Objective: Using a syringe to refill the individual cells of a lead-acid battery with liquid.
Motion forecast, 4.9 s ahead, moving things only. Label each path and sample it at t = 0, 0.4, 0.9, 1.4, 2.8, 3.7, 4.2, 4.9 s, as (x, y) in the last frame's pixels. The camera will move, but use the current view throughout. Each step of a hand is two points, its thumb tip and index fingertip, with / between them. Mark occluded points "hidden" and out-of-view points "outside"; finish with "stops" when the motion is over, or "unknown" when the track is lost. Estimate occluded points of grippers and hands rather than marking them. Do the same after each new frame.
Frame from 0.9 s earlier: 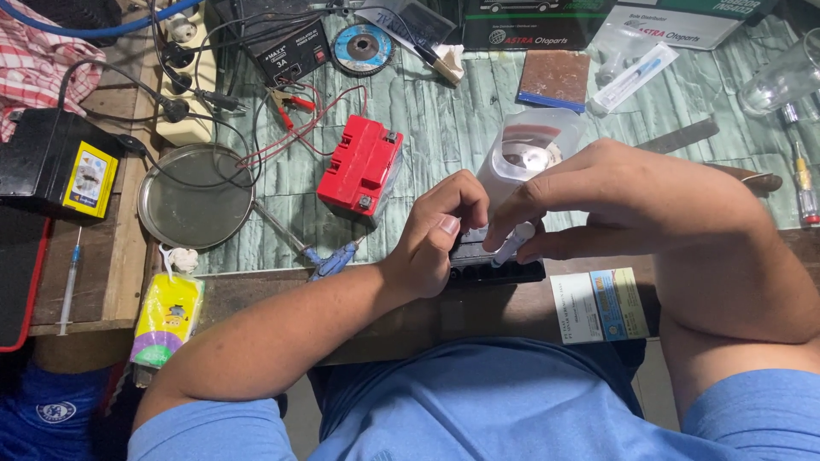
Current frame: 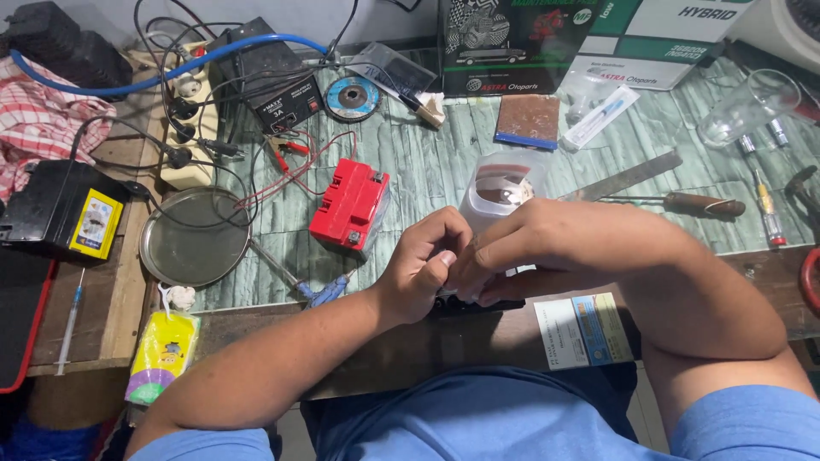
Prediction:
left hand: (453, 253)/(462, 257) (474, 288)/(475, 282) (482, 295)/(483, 284) (476, 298)/(481, 286) (483, 289)/(489, 281) (486, 292)/(500, 273) (485, 293)/(490, 281) (483, 292)/(479, 291)
right hand: (489, 301)/(463, 300) (484, 309)/(454, 305) (486, 297)/(462, 284) (487, 292)/(465, 283) (494, 286)/(473, 283) (512, 289)/(481, 270) (505, 283)/(477, 271) (491, 301)/(459, 280)

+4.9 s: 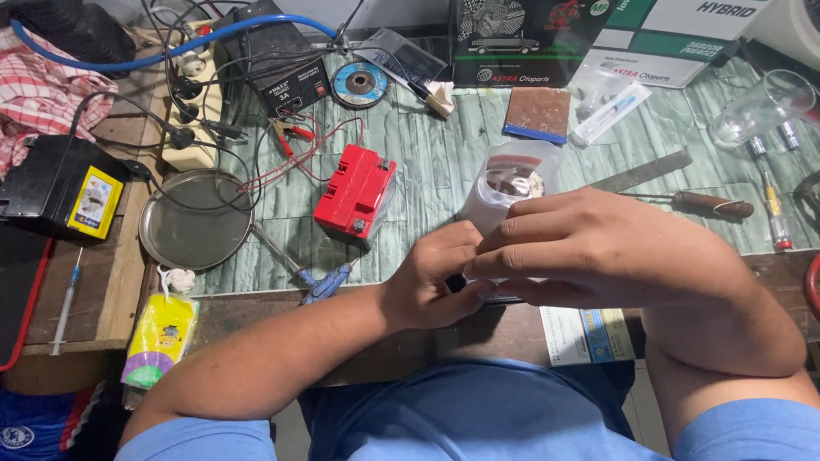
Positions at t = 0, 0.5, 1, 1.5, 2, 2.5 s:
clear syringe with blue needle hub: hidden hidden (547, 216) (596, 108) (572, 108) (581, 86)
left hand: (491, 285)/(485, 284) (482, 287)/(471, 257) (429, 252)/(447, 224) (439, 247)/(454, 226) (448, 250)/(461, 234) (448, 251)/(461, 235)
right hand: (500, 294)/(468, 271) (492, 289)/(471, 282) (565, 229)/(530, 181) (595, 113)/(591, 59) (552, 114)/(550, 53) (583, 91)/(568, 98)

